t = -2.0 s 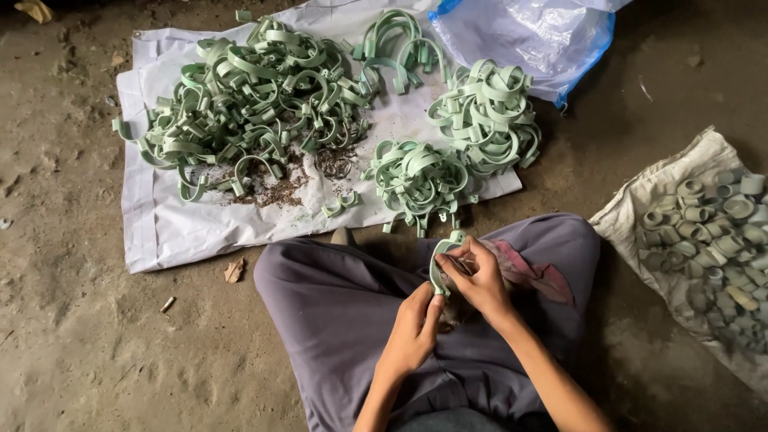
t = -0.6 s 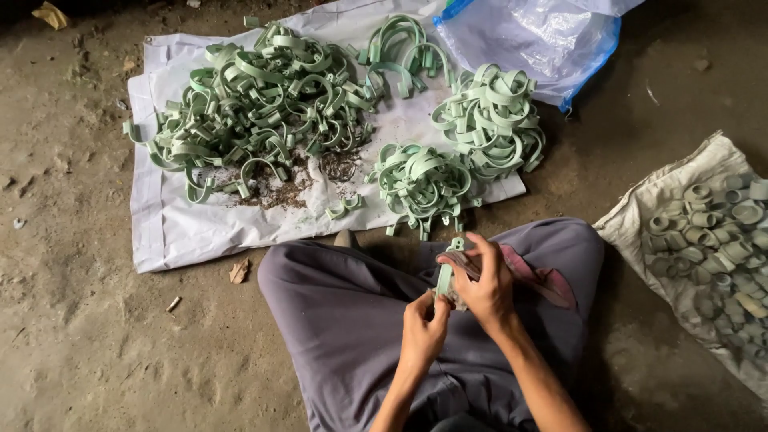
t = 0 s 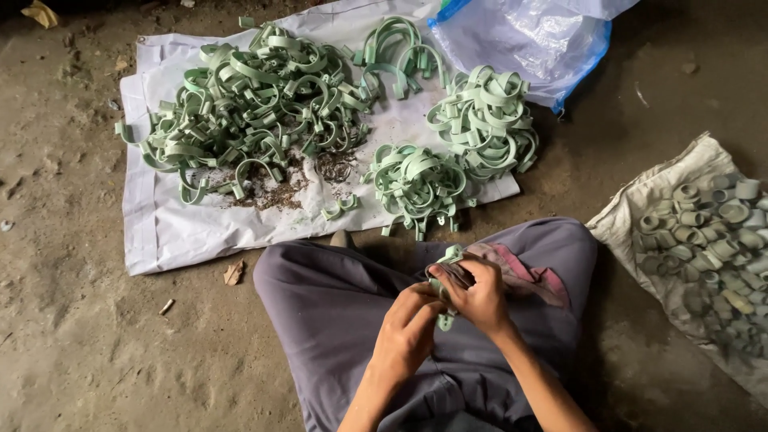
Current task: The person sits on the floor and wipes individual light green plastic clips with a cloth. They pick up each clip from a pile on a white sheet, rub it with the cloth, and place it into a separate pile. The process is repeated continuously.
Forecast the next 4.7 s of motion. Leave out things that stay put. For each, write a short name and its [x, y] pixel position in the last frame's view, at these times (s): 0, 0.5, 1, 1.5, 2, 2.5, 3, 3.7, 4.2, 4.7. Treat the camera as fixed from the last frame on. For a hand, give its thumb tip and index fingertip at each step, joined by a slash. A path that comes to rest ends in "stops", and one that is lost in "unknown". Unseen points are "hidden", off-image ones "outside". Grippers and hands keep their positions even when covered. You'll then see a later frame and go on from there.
light green plastic clip: [445, 286] [432, 300] [455, 260] [469, 260] [439, 251] [454, 339] [426, 376] outside [439, 343] [428, 269]
beige and pink cloth: [480, 276] [487, 275] [487, 282] [485, 274] [482, 292] [498, 347] outside outside [480, 421] [450, 330]
left hand: [429, 306]/[444, 306] [423, 329]/[437, 331] [449, 311]/[448, 304] [448, 299]/[448, 288] [436, 291]/[432, 284] [438, 368]/[440, 345] [379, 351]/[405, 331] [444, 408]/[473, 348] [440, 398]/[443, 344] [411, 287]/[416, 285]
right hand: [432, 267]/[447, 284] [526, 232]/[518, 241] [461, 266]/[467, 252] [485, 268]/[496, 272] [489, 281]/[500, 265] [482, 325]/[500, 328] outside/[470, 393] outside [450, 392]/[449, 384] [436, 292]/[445, 284]

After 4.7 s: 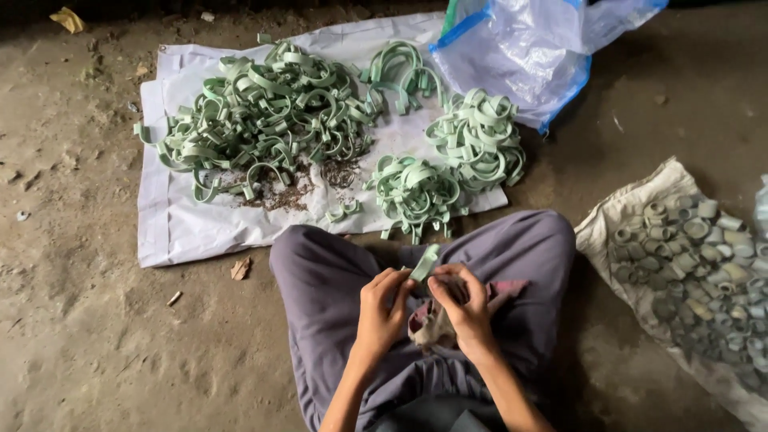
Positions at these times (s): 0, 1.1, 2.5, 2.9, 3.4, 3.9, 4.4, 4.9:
light green plastic clip: hidden hidden hidden hidden hidden [354, 103] [403, 200] [417, 229]
beige and pink cloth: [442, 317] [485, 266] [486, 259] [486, 250] [483, 247] [483, 251] [444, 269] [444, 274]
left hand: [409, 278]/[414, 277] [414, 172]/[410, 174] [325, 165]/[328, 160] [265, 146]/[265, 128] [282, 132]/[275, 140] [354, 122]/[358, 105] [400, 211]/[404, 211] [418, 229]/[410, 214]
right hand: [430, 284]/[438, 278] [520, 203]/[527, 204] [508, 202]/[515, 201] [504, 200]/[511, 200] [502, 197]/[509, 198] [520, 201]/[525, 199] [429, 216]/[442, 211] [430, 218]/[439, 220]

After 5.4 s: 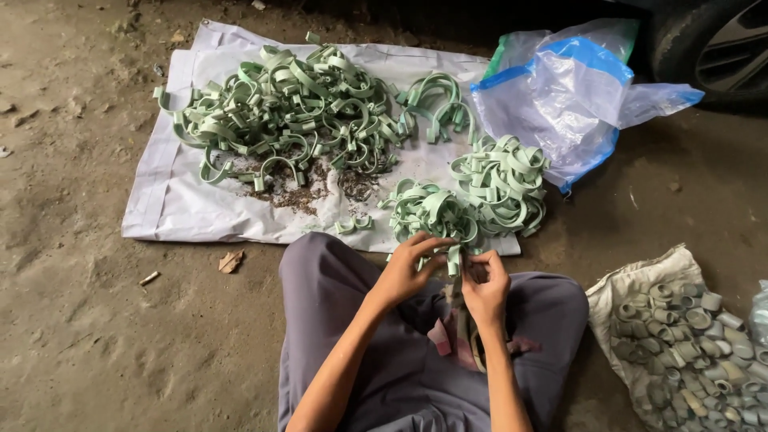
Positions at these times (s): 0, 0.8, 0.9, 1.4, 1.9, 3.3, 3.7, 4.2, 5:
light green plastic clip: [454, 257] [436, 275] [443, 277] [438, 280] [479, 254] [472, 286] [472, 285] [465, 282] [463, 293]
beige and pink cloth: [463, 322] [490, 327] [480, 332] [465, 334] [462, 321] [463, 327] [463, 329] [460, 331] [460, 334]
left hand: [448, 258]/[457, 241] [430, 245]/[430, 242] [434, 248]/[434, 245] [450, 269]/[451, 265] [459, 297]/[458, 278] [455, 312]/[442, 294] [457, 316]/[449, 302] [444, 308]/[446, 306] [441, 315]/[444, 314]
right hand: [463, 263]/[471, 262] [503, 284]/[512, 277] [477, 281]/[483, 274] [433, 312]/[442, 303] [461, 275]/[472, 281] [439, 302]/[453, 305] [449, 306]/[462, 307] [461, 307]/[464, 305] [452, 316]/[446, 308]

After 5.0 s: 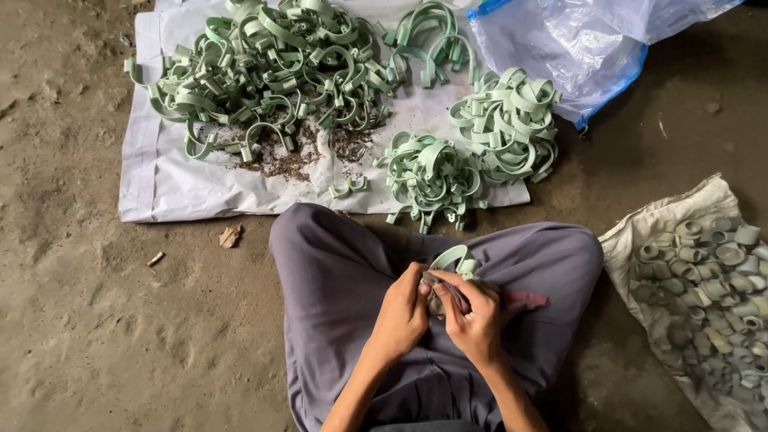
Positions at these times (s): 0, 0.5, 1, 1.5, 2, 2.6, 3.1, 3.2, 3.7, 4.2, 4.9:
light green plastic clip: [450, 256] [452, 263] [455, 254] [450, 260] [450, 253] [447, 260] [441, 273] [442, 275] [435, 269] [428, 276] [429, 280]
beige and pink cloth: [446, 299] [442, 303] [447, 292] [449, 289] [457, 294] [466, 299] [470, 304] [472, 305] [470, 306] [481, 263] [454, 303]
left hand: [426, 281]/[432, 278] [421, 282]/[432, 282] [427, 283]/[430, 288] [425, 281]/[425, 294] [435, 290]/[438, 280] [435, 293]/[442, 282] [441, 305]/[440, 292] [428, 298]/[443, 294] [416, 292]/[428, 290] [412, 288]/[410, 291] [407, 273]/[395, 241]
right hand: [438, 282]/[432, 272] [438, 286]/[430, 274] [450, 272]/[439, 257] [452, 266]/[447, 254] [450, 272]/[442, 257] [452, 269]/[444, 249] [440, 301]/[437, 261] [440, 297]/[436, 259] [448, 272]/[435, 262] [454, 270]/[437, 264] [459, 272]/[458, 260]

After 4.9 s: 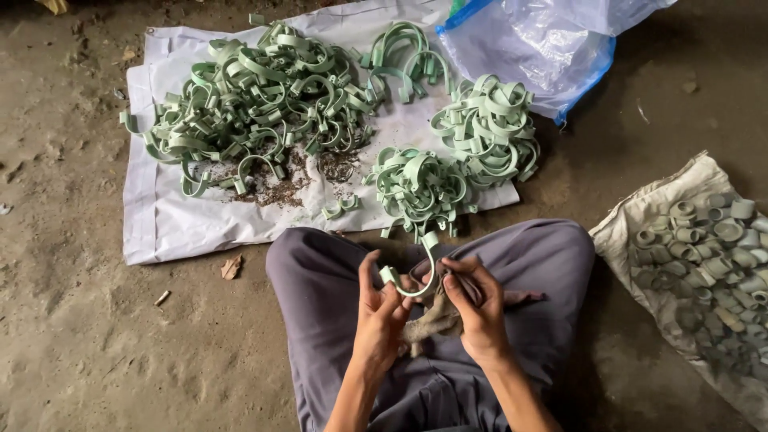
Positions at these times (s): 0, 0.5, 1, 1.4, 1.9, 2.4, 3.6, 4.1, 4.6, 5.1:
light green plastic clip: [418, 289] [447, 275] [434, 258] [436, 265] [443, 265] [448, 270] [436, 267] [422, 263] [437, 271] [444, 270]
beige and pink cloth: [443, 310] [458, 297] [443, 305] [459, 292] [460, 287] [475, 289] [461, 297] [450, 293] [465, 296] [454, 312]
left hand: [395, 285]/[383, 255] [415, 302]/[422, 288] [417, 289]/[423, 277] [427, 293]/[434, 284] [430, 294]/[436, 294] [439, 298]/[442, 295] [426, 292]/[433, 291] [420, 289]/[424, 293] [425, 299]/[436, 306] [427, 309]/[440, 317]
right hand: [445, 279]/[443, 267] [467, 254]/[456, 242] [430, 298]/[433, 285] [456, 275]/[454, 264] [438, 301]/[435, 286] [480, 267]/[474, 253] [458, 281]/[451, 269] [447, 289]/[440, 276] [468, 280]/[461, 270] [458, 295]/[446, 283]

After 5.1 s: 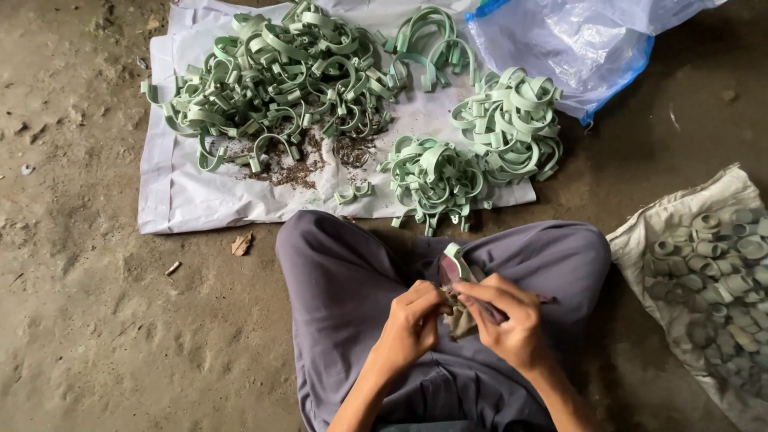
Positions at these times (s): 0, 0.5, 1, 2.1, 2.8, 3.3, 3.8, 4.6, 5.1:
light green plastic clip: [457, 264] [461, 275] [457, 264] [430, 292] [440, 294] [425, 307] [431, 322] [424, 316] [436, 313]
beige and pink cloth: [464, 307] [480, 313] [468, 303] [489, 278] [465, 279] [460, 294] [468, 296] [474, 296] [474, 305]
left hand: [436, 302]/[449, 312] [426, 299]/[444, 308] [444, 295]/[446, 297] [415, 317]/[426, 323] [416, 292]/[431, 289] [433, 275]/[420, 294] [451, 293]/[447, 320] [433, 289]/[430, 303] [432, 289]/[449, 298]
right hand: [470, 290]/[458, 278] [480, 293]/[471, 285] [456, 296]/[451, 283] [496, 243]/[493, 233] [463, 265]/[468, 243] [446, 291]/[456, 274] [458, 284]/[455, 278] [460, 294]/[460, 281] [462, 303]/[460, 299]

